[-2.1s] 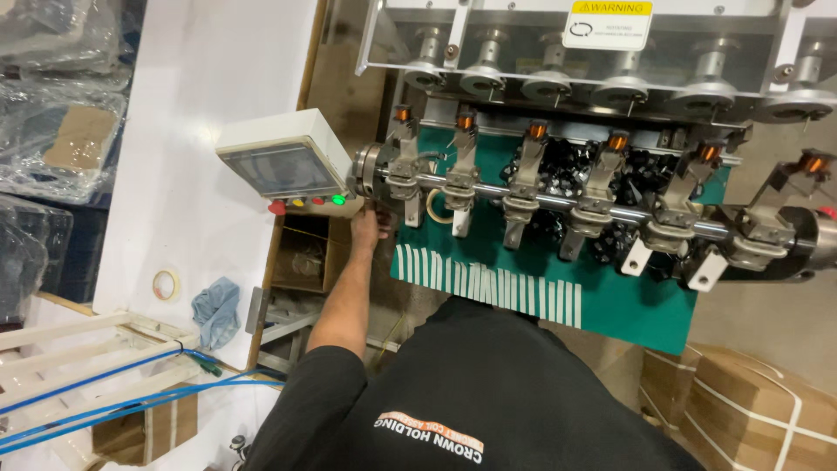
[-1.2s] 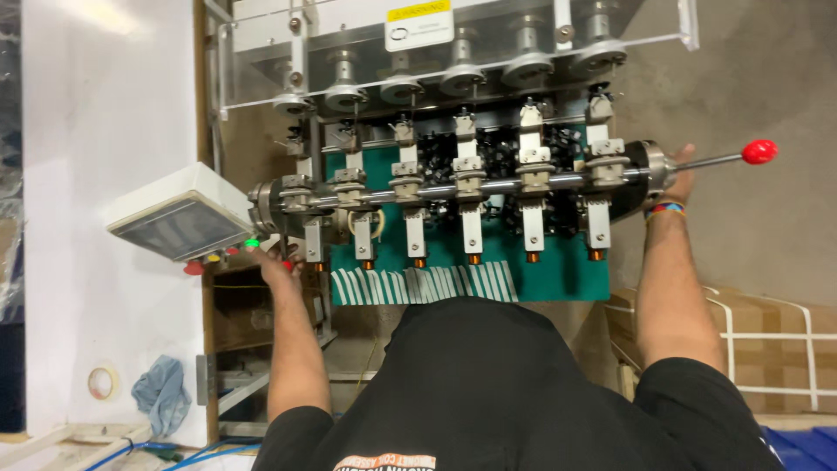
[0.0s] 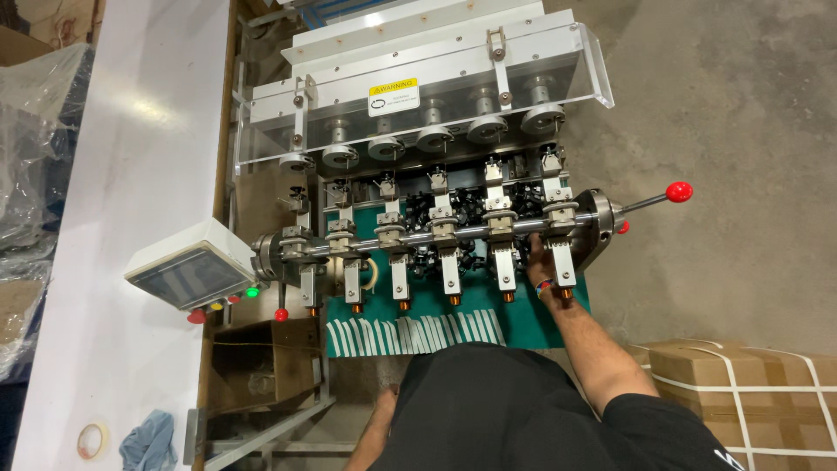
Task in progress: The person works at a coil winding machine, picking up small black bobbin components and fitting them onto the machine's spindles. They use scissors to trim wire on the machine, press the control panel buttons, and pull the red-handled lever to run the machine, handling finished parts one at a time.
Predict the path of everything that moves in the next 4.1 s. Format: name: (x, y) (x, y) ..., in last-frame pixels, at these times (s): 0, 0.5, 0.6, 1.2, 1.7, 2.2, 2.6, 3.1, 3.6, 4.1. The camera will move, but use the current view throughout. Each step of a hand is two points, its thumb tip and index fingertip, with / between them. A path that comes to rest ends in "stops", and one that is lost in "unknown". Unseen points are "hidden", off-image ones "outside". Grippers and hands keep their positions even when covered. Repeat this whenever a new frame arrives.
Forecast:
black-handled scissors: hidden hidden (494, 298) (432, 335) (416, 337) (414, 338) (422, 342) (429, 341) (512, 354) (662, 193)
left hand: (404, 386)/(409, 391) (394, 386)/(400, 394) (394, 381)/(399, 388) (371, 380)/(374, 387) (360, 387)/(363, 394) (364, 380)/(367, 379) (362, 378)/(368, 381) (373, 378)/(372, 375) (414, 368)/(413, 368) (549, 199)/(547, 199)
right hand: (528, 232)/(530, 232) (511, 297)/(520, 279) (491, 315)/(509, 294) (439, 348)/(442, 330) (419, 350)/(422, 331) (416, 351)/(419, 332) (419, 354)/(427, 339) (424, 357)/(437, 343) (515, 363)/(516, 347) (662, 223)/(672, 173)

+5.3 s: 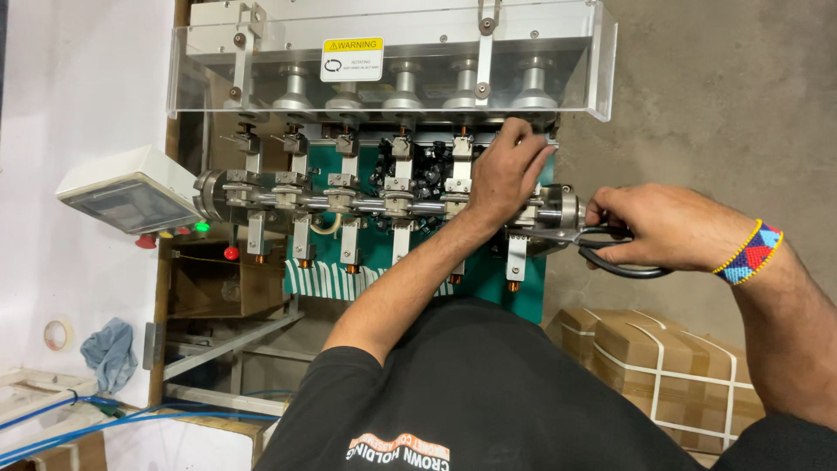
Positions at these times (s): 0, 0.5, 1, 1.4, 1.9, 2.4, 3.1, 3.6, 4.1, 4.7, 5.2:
black-handled scissors: (591, 243) (588, 278) (526, 195) (509, 198) (447, 197) (399, 193) (335, 189) (309, 190) (262, 191) (448, 325) hidden
left hand: (548, 156)/(541, 149) (534, 166)/(524, 162) (471, 158)/(460, 158) (448, 162)/(437, 164) (423, 162)/(413, 164) (359, 155)/(349, 158) (296, 155)/(291, 158) (263, 156)/(260, 156) (263, 156)/(259, 160) (230, 160)/(228, 158) (304, 219)/(306, 207)
right hand: (593, 254)/(595, 221) (597, 291)/(591, 254) (531, 211)/(544, 170) (512, 218)/(525, 178) (454, 213)/(461, 176) (407, 224)/(422, 172) (336, 222)/(361, 168) (315, 223)/(334, 173) (272, 213)/(280, 172) (444, 324)/(455, 315) (514, 230)/(527, 217)

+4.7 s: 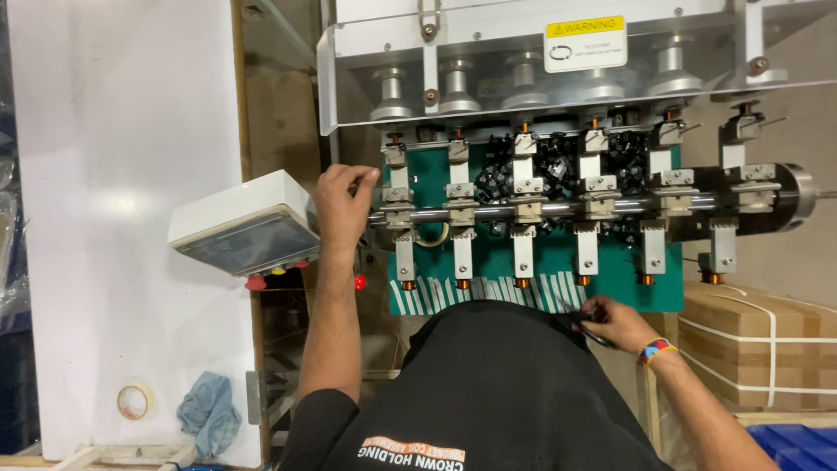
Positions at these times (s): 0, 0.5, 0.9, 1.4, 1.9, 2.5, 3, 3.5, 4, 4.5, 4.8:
black-handled scissors: (588, 321) hidden hidden hidden hidden (661, 212) stops
black bobbin with copper coil: (713, 277) (713, 277) (713, 277) (713, 277) (707, 273) (620, 345) (535, 315) (566, 316) (571, 314) (583, 340) (604, 333)
white tape strip: hidden hidden hidden (584, 289) (584, 289) (584, 289) (584, 289) (584, 289) (584, 289) (583, 292) (591, 345)
left hand: (376, 173)/(370, 172) (499, 228)/(494, 215) (703, 273)/(697, 249) (699, 292)/(694, 289) (641, 318)/(639, 311) (594, 347)/(603, 328) (524, 314)/(523, 292) (545, 313)/(545, 293) (549, 311)/(538, 294) (562, 333)/(546, 309) (570, 322)/(565, 294)
right hand: (582, 321)/(588, 309) (633, 214)/(645, 198) (594, 306)/(590, 296) (672, 306)/(667, 298) (678, 251)/(659, 261) (594, 308)/(594, 338) (550, 337)/(550, 337) (558, 334)/(550, 350) (578, 302)/(582, 282) (577, 288)/(575, 285) (591, 330)/(587, 319)

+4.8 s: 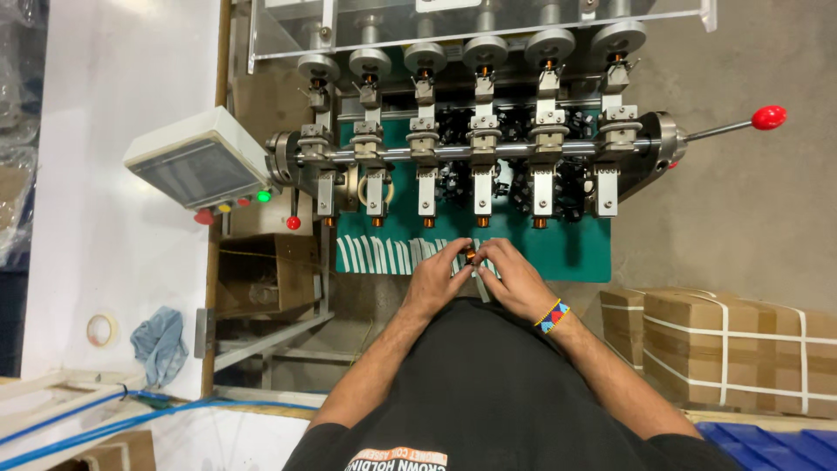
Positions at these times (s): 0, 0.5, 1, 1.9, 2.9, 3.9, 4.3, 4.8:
black bobbin with copper coil: (471, 256) (453, 255) (439, 255) (489, 270) hidden (552, 253) stops
black bobbin with copper coil: (540, 222) (540, 222) (540, 222) (540, 222) (539, 226) (448, 244) (475, 255) (467, 250)
white tape strip: (480, 283) (464, 275) (451, 260) (494, 274) hidden hidden hidden hidden
left hand: (471, 267)/(465, 239) (454, 265)/(454, 240) (433, 257)/(450, 251) (499, 281)/(490, 251) (513, 277)/(514, 274) (457, 261)/(459, 238) (476, 269)/(479, 249) (469, 261)/(460, 247)
right hand: (482, 270)/(481, 261) (467, 272)/(468, 266) (456, 255)/(455, 248) (502, 282)/(502, 267) (543, 223)/(527, 233) (468, 286)/(472, 290) (500, 259)/(494, 270) (487, 283)/(483, 275)

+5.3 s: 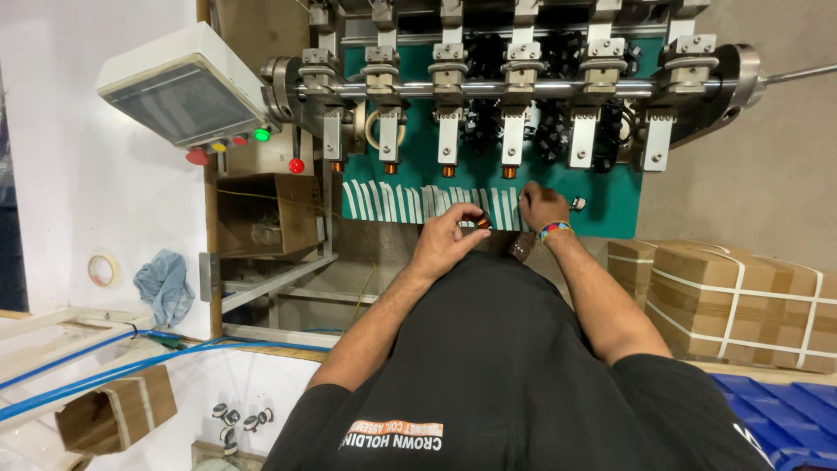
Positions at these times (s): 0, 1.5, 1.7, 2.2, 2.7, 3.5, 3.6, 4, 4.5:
black bobbin with copper coil: (481, 221) (489, 186) (493, 190) (500, 217) (479, 215) (589, 204) (584, 200) stops
white tape strip: (523, 209) (505, 206) (509, 208) (501, 218) (479, 216) hidden hidden hidden hidden
left hand: (485, 234)/(479, 213) (491, 201)/(488, 180) (492, 204)/(491, 183) (488, 227)/(499, 201) (483, 229)/(487, 182) (515, 151)/(506, 126) (534, 151)/(532, 137) (507, 208)/(516, 201) (472, 202)/(476, 187)
right hand: (517, 196)/(522, 192) (524, 227)/(529, 227) (527, 226)/(532, 225) (509, 205)/(513, 193) (494, 218)/(494, 209) (583, 206)/(599, 194) (577, 199)/(592, 186) (530, 182)/(523, 175) (521, 142)/(515, 157)

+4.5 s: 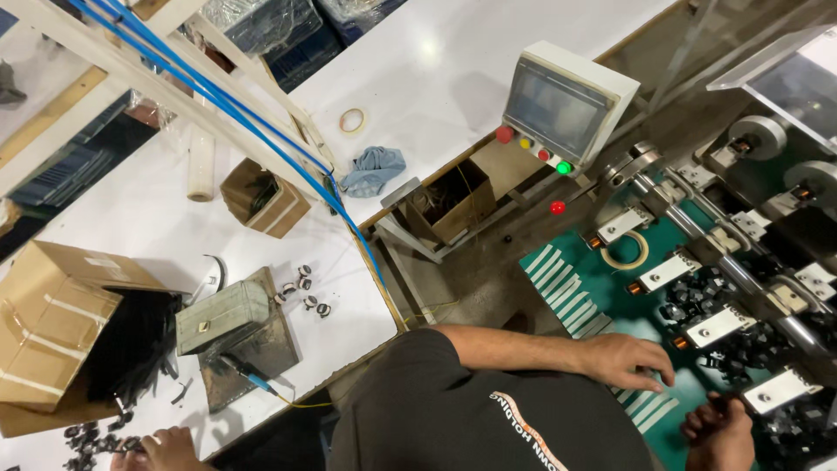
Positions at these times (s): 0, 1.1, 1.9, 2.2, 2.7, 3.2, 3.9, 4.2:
black bobbin with copper coil: (718, 402) (724, 468) (682, 395) (663, 392) (696, 420) (707, 423) (674, 406) (663, 403)
white tape strip: (681, 434) (681, 434) (681, 434) (673, 431) (684, 439) (719, 453) (698, 415) (684, 413)
left hand: (659, 395)/(673, 389) (676, 447)/(715, 432) (653, 394)/(658, 374) (637, 395)/(645, 375) (651, 420)/(696, 407) (678, 427)/(697, 412) (648, 412)/(687, 391) (643, 410)/(696, 378)
right hand: (734, 396)/(712, 398) (734, 463)/(728, 459) (656, 427)/(670, 419) (674, 415)/(676, 414) (676, 423)/(695, 419) (678, 463)/(673, 463) (683, 416)/(690, 406) (671, 407)/(676, 404)

